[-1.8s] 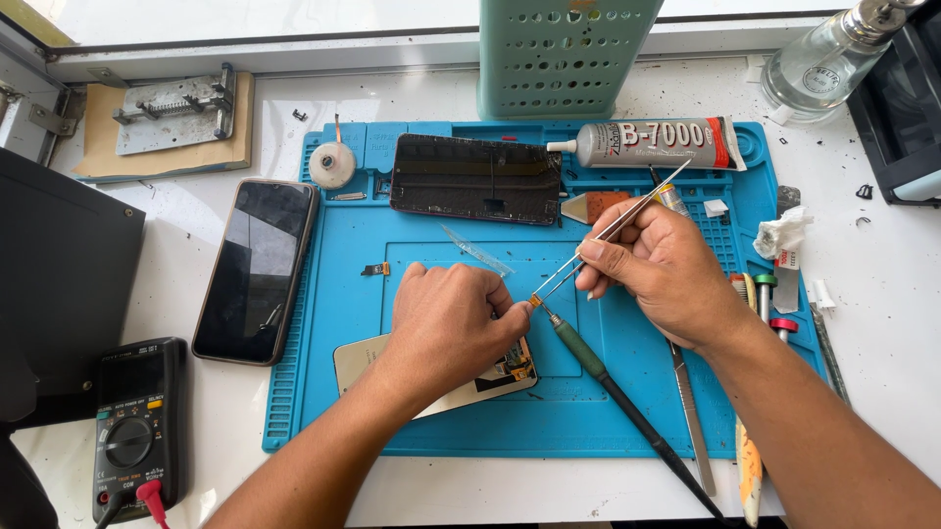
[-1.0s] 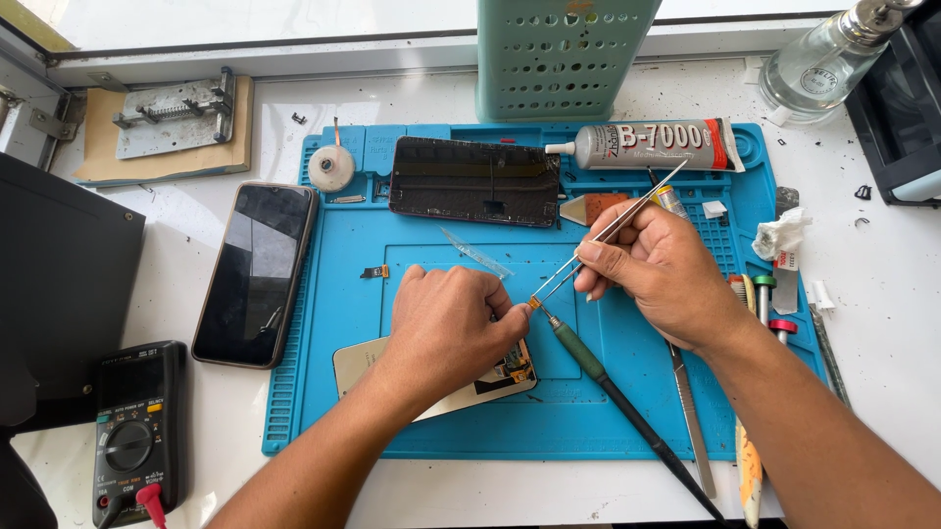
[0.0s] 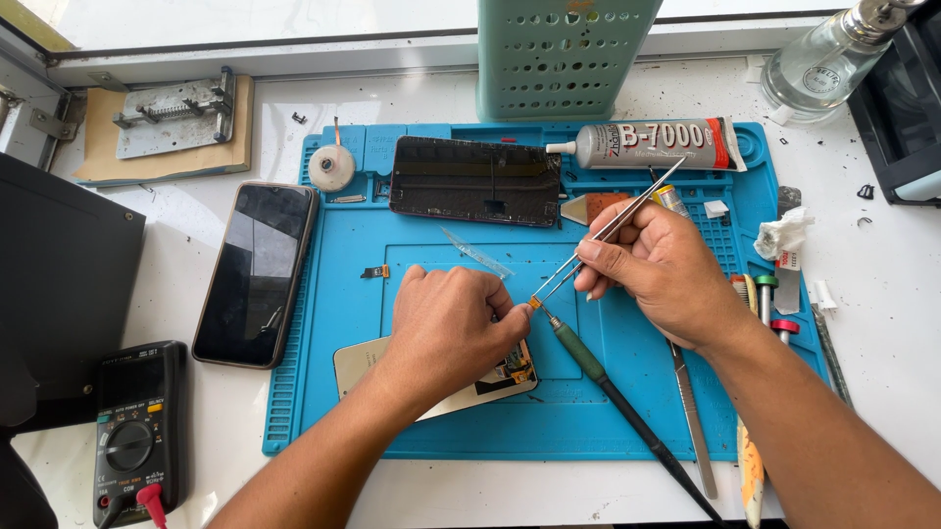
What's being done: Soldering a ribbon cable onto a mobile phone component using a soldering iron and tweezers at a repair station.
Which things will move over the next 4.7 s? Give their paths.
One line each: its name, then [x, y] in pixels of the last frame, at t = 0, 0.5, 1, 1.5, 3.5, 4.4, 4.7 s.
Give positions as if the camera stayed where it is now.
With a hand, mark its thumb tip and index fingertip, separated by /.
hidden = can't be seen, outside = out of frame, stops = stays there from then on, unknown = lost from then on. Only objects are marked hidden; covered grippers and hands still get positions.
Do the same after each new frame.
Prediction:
metal tweezers: [610, 228] [612, 227] [613, 229] [612, 230] [612, 229] outside [871, 405]
gold-backed phone display with orange ribbon cable: [434, 372] [434, 370] [433, 372] [434, 372] [434, 371] [440, 387] [439, 409]
left hand: [537, 306]/[507, 334] [536, 307]/[509, 336] [537, 305]/[509, 333] [525, 309]/[508, 326] [522, 308]/[507, 325] [535, 347]/[513, 371] [524, 360]/[511, 385]
right hand: [581, 247]/[582, 240] [581, 246]/[583, 239] [582, 247]/[584, 240] [584, 243]/[587, 236] [585, 242]/[587, 235] [882, 244]/[860, 263] [815, 361]/[831, 384]

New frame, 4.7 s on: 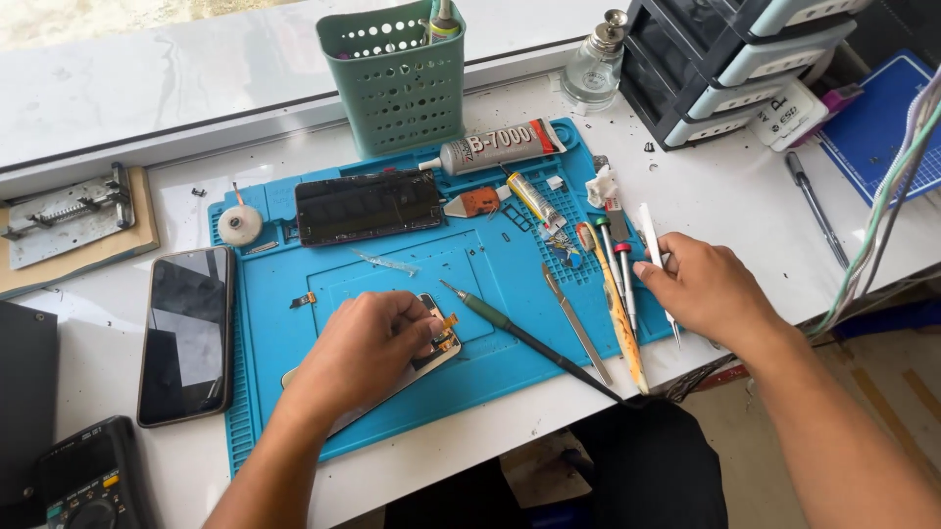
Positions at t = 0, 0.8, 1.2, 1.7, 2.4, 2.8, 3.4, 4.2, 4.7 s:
metal tweezers: [659, 269] [639, 287] stops
green and black soldering iron: [532, 342] [534, 340] [592, 299] [616, 307] [630, 332] [663, 334] [605, 394] [551, 382] [565, 390]
left hand: [437, 321]/[434, 346] [417, 344]/[428, 351] [449, 347]/[437, 331] [610, 317]/[611, 309] [617, 367]/[641, 341] [428, 319]/[435, 323] [403, 334]/[409, 354] [416, 345]/[410, 352] [413, 347]/[407, 354]
right hand: [643, 265]/[660, 279] [561, 376]/[576, 359] [625, 339]/[640, 329] [667, 357]/[677, 347] [673, 362]/[641, 294] [636, 339]/[649, 319] [550, 367]/[564, 357] [491, 355]/[499, 354] [509, 357]/[520, 354]

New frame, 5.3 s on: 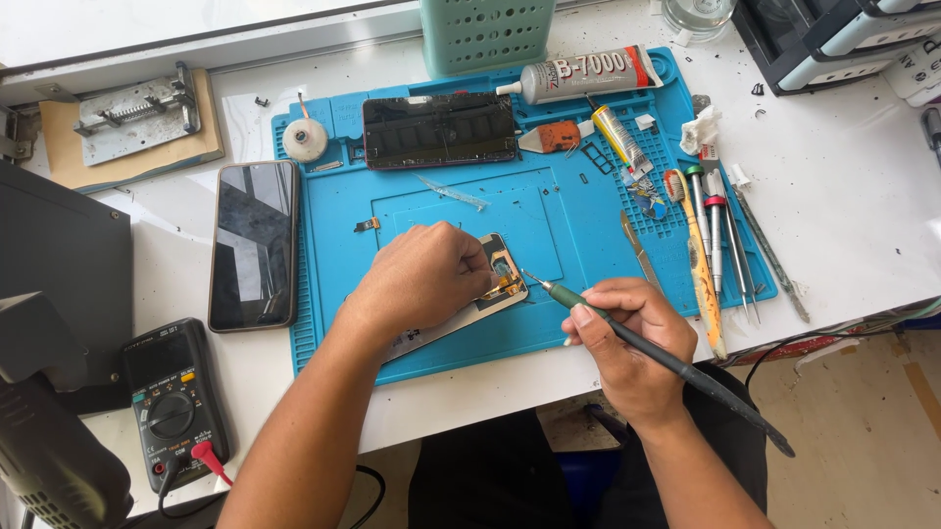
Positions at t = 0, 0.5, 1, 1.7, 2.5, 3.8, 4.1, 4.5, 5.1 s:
right hand: [581, 308]/[592, 307] [569, 308]/[577, 310] [567, 310]/[575, 309] [559, 314]/[569, 312] [559, 313]/[568, 311] [558, 309]/[569, 309] [560, 310]/[570, 311] [564, 313]/[573, 312] [567, 315]/[574, 314]

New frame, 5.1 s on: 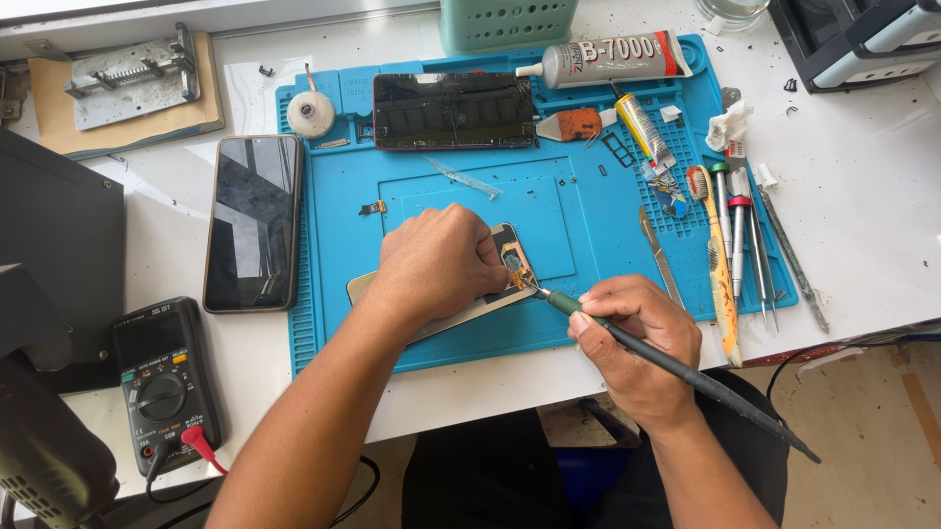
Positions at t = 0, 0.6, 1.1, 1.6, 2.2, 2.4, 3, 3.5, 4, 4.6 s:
green and black soldering iron: [657, 357] [658, 356] [658, 355] [657, 356] [648, 376] [639, 382] [575, 421] [568, 423] [562, 425] [555, 424]
left hand: [503, 271]/[490, 274] [498, 272]/[488, 277] [500, 274]/[488, 278] [499, 274]/[489, 278] [498, 279]/[489, 287] [500, 280]/[487, 290] stops
right hand: [582, 313]/[589, 313] [582, 313]/[589, 313] [582, 311]/[590, 312] [581, 312]/[590, 312] [568, 326]/[579, 319] [562, 330]/[573, 323] [536, 345]/[536, 351] [529, 350]/[529, 355] [527, 351]/[524, 353] [527, 352]/[519, 357]

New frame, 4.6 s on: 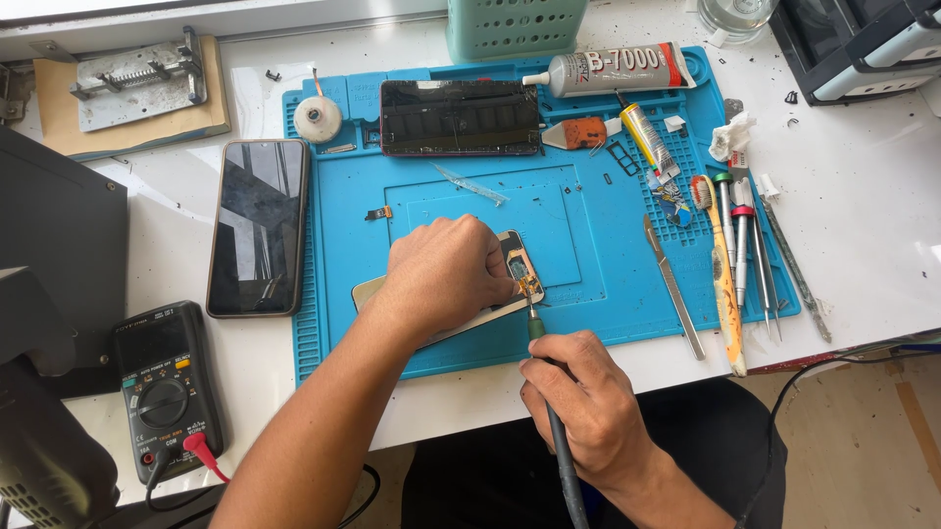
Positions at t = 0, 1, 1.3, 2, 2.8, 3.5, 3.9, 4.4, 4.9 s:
green and black soldering iron: [560, 433] [570, 433] [570, 429] [579, 427] [583, 421] [582, 420] [581, 420] [576, 422] [589, 425]

